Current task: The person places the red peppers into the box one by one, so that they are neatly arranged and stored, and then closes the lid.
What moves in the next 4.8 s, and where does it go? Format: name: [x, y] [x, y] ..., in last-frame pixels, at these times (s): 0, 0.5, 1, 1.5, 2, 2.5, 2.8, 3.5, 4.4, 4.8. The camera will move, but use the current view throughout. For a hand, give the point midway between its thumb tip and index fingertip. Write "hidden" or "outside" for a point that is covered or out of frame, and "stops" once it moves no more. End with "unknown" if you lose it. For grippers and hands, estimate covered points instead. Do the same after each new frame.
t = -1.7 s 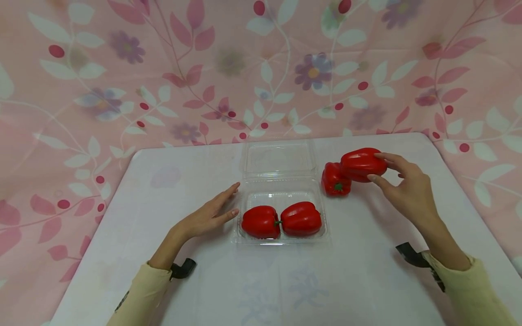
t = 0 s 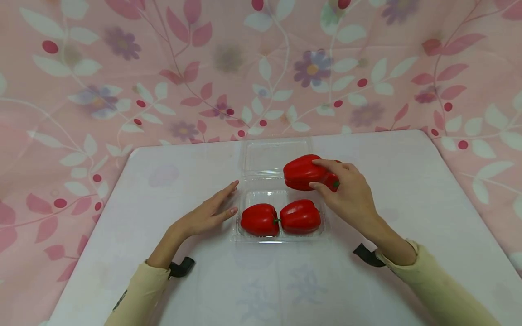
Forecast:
red bell pepper: [305, 172] [293, 177] [280, 183] [272, 185] [265, 186] [262, 188] stops
right hand: [313, 175] [299, 180] [285, 185] [275, 190] [270, 190] [267, 194] [266, 195] [268, 198] [293, 187] [304, 182]

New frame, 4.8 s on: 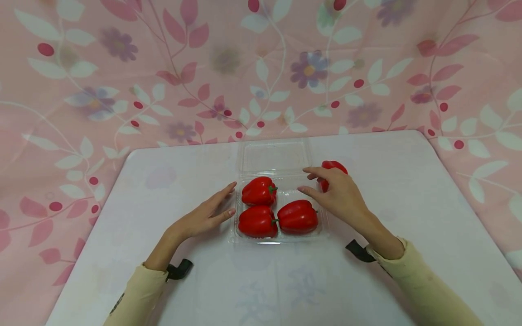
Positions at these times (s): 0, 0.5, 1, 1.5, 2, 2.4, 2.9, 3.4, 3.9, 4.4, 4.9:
right hand: [301, 182] [311, 180] [319, 178] [324, 177] [327, 176] [328, 178] [332, 177] [339, 176] [346, 177] stops

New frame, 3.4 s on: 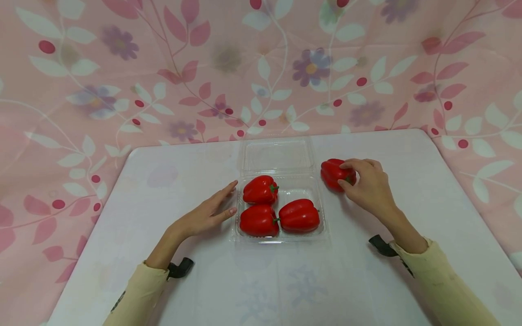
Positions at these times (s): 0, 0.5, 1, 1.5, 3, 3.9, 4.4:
red bell pepper: [337, 175] [339, 174] [340, 174] [340, 174] [333, 169] [307, 178] [300, 181]
right hand: [341, 176] [348, 176] [346, 175] [347, 175] [341, 170] [316, 180] [307, 183]

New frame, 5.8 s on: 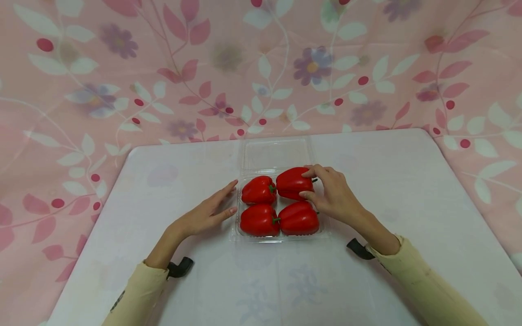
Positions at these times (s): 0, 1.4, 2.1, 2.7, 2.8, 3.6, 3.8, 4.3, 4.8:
right hand: [301, 186] [302, 188] [302, 188] [301, 187] [302, 187] [302, 185] [302, 184] [309, 177] [314, 164]

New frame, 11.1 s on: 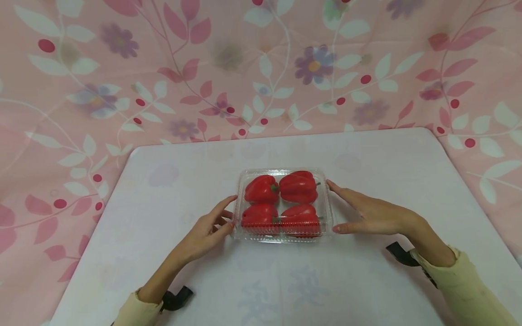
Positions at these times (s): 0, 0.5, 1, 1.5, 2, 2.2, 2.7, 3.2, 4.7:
left hand: [234, 212] [235, 215] [236, 215] [236, 216] [236, 217] [235, 217] [236, 218] [236, 217] [235, 223]
right hand: [329, 205] [328, 208] [328, 209] [326, 209] [325, 210] [325, 210] [325, 210] [326, 211] [325, 223]

